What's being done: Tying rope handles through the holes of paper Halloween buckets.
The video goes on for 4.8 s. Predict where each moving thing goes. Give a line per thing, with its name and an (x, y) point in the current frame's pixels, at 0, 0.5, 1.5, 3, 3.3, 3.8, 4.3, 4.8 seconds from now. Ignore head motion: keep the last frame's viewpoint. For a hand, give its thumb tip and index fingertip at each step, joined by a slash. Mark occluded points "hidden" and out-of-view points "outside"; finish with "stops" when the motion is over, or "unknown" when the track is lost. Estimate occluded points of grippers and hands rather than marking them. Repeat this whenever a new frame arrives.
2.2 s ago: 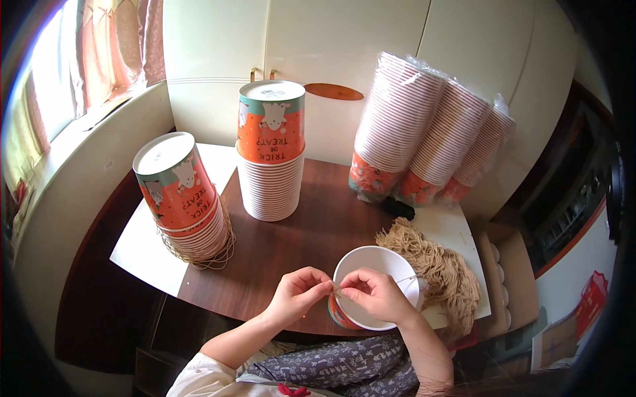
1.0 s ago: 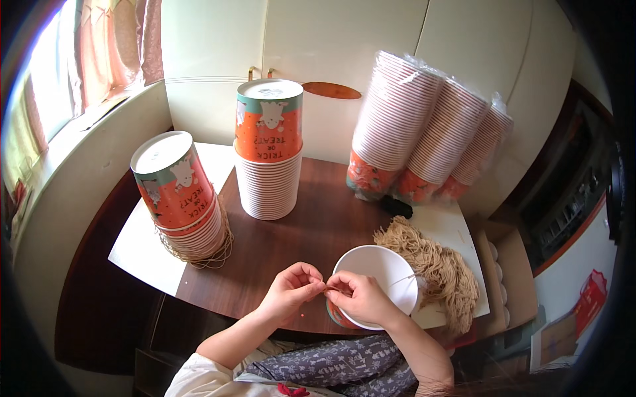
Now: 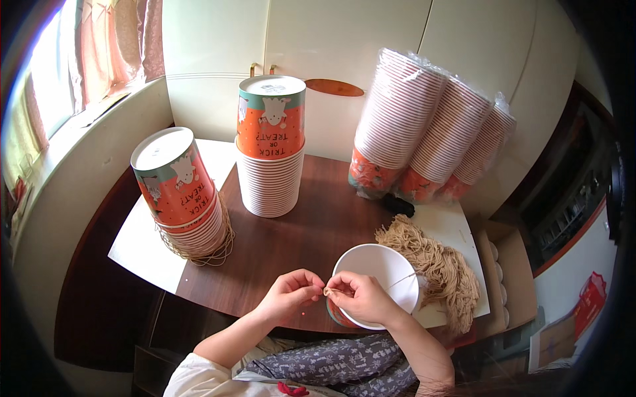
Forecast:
orange Halloween paper bucket: (372, 288) (371, 288) (371, 289) (367, 290) (361, 292) stops
tan rope handle: (378, 288) (377, 288) (377, 289) (354, 294) (344, 294) (340, 292) stops
right hand: (328, 293)/(327, 291) (329, 292)/(326, 290) (327, 297)/(322, 297) (331, 295)/(332, 289) (331, 295)/(333, 288) (334, 297)/(332, 289) (337, 290)/(337, 286) (341, 284)/(343, 282)

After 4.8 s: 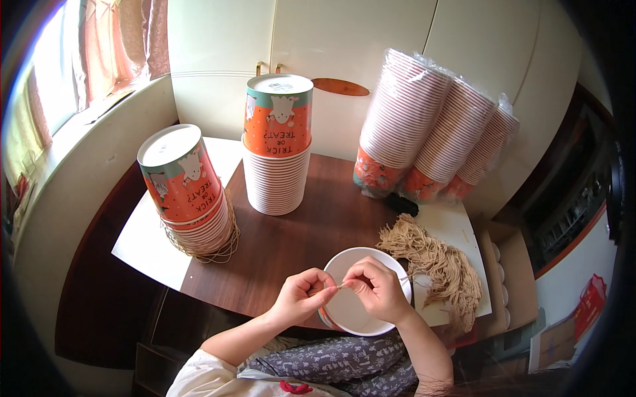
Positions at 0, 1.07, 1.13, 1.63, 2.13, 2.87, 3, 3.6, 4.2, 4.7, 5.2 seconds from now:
tan rope handle: (344, 286) (346, 288) (347, 288) (342, 291) (341, 288) (341, 285) (341, 285) (341, 280) (353, 275) (364, 267) (365, 267)
left hand: (333, 288)/(333, 287) (331, 290)/(331, 288) (331, 291)/(331, 290) (331, 293)/(330, 291) (332, 290)/(332, 287) (328, 291)/(330, 286) (328, 291)/(330, 288) (334, 285)/(331, 281) (314, 293)/(312, 291) (314, 299)/(319, 289) (322, 299)/(322, 292)
right hand: (347, 282)/(349, 280) (334, 294)/(337, 286) (336, 295)/(338, 287) (344, 292)/(348, 292) (343, 294)/(348, 294) (345, 286)/(345, 287) (346, 285)/(347, 286) (347, 280)/(349, 279) (371, 269)/(372, 270) (379, 260)/(380, 262) (380, 255)/(381, 257)

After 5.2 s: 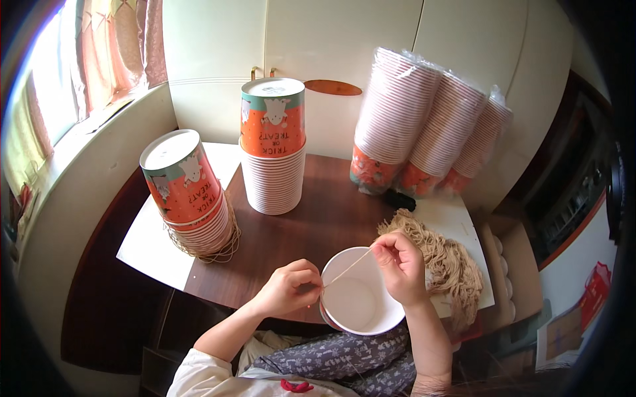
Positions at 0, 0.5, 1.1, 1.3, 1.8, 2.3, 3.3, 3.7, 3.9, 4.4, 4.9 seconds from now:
orange Halloween paper bucket: (363, 291) (358, 289) (360, 289) (359, 286) (353, 275) (360, 276) (369, 284) (369, 284) (372, 281) stops
tan rope handle: (360, 259) (353, 254) (350, 253) (351, 253) (351, 252) (351, 245) (349, 282) (393, 286) (392, 277) (395, 275) (398, 277)
left hand: (320, 293)/(320, 286) (311, 291)/(310, 287) (314, 293)/(314, 290) (313, 292)/(311, 290) (305, 283)/(314, 276) (317, 293)/(321, 285) (325, 282)/(327, 277) (315, 280)/(318, 278) (319, 282)/(322, 279) (326, 285)/(326, 280) (334, 287)/(333, 281)
right hand: (373, 246)/(374, 248) (370, 239)/(371, 240) (365, 240)/(369, 239) (367, 240)/(371, 239) (370, 243)/(373, 243) (364, 237)/(367, 237) (359, 277)/(368, 256) (340, 290)/(339, 269) (339, 286)/(334, 269) (335, 282)/(339, 278) (338, 277)/(340, 275)

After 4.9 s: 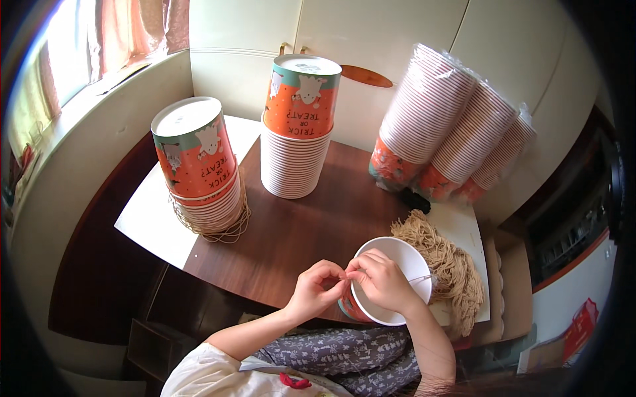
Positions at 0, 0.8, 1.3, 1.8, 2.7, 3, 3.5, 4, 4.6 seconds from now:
tan rope handle: (411, 281) (412, 277) (411, 276) (409, 276) (409, 276) (410, 277) (403, 270) stops
right hand: (352, 274)/(354, 272) (356, 283)/(351, 273) (354, 280)/(353, 277) (352, 280)/(352, 276) (349, 285)/(351, 277) (348, 287)/(351, 281) (346, 288)/(348, 280) (352, 283)/(353, 278) (350, 277)/(353, 274)

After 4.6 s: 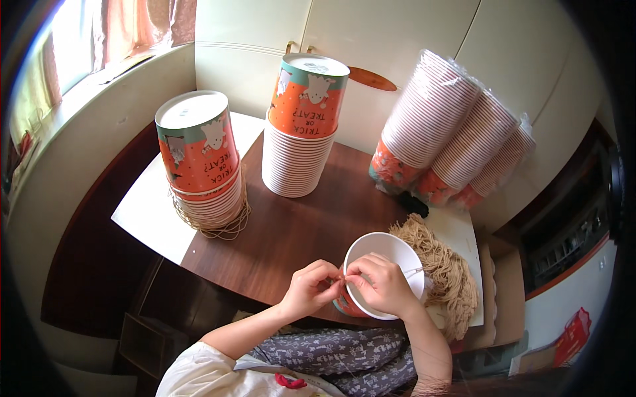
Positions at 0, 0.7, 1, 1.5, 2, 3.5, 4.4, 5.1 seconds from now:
orange Halloween paper bucket: (382, 277) (385, 274) (388, 277) (388, 278) (380, 278) (386, 276) (386, 280) (330, 148)
tan rope handle: (405, 273) (407, 272) (382, 278) (384, 309) (363, 306) (402, 283) (374, 305) (316, 278)
left hand: (340, 283)/(339, 278) (345, 284)/(343, 276) (340, 283)/(351, 272) (339, 275)/(342, 268) (331, 271)/(332, 265) (339, 275)/(343, 267) (334, 262)/(333, 256) (262, 172)/(244, 185)
right hand: (350, 278)/(354, 275) (352, 277)/(354, 273) (363, 279)/(363, 266) (397, 334)/(405, 317) (372, 320)/(382, 306) (352, 272)/(354, 270) (376, 326)/(387, 308) (327, 300)/(326, 284)

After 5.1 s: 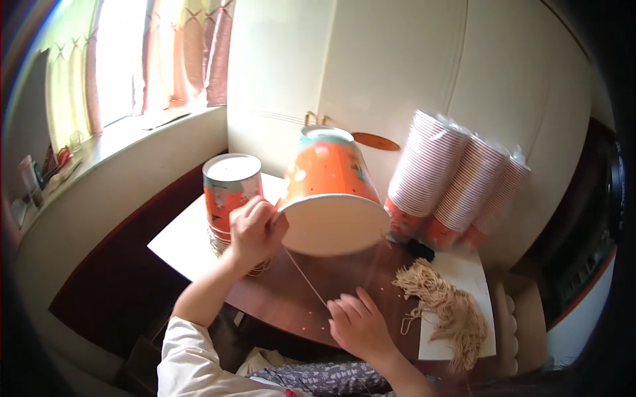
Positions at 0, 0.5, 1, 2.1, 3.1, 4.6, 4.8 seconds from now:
orange Halloween paper bucket: (331, 198) (236, 150) (234, 192) stops
orange Halloween paper bucket: (327, 134) (327, 134) (327, 134) (338, 160) (394, 260) (387, 290) (388, 286)
tan rope handle: (323, 301) (260, 217) (252, 264) hidden hidden hidden hidden
left hand: (283, 215)/(270, 222) (208, 177)/(204, 180) (210, 228)/(208, 224) (325, 141)/(320, 136) (322, 263)/(329, 262) (360, 275)/(366, 268) (359, 275)/(365, 263)
right hand: (333, 321)/(331, 305) (261, 244)/(256, 224) (262, 281)/(254, 257) (332, 356)/(330, 342) (422, 291)/(440, 266) (447, 287)/(445, 289) (451, 279)/(450, 280)

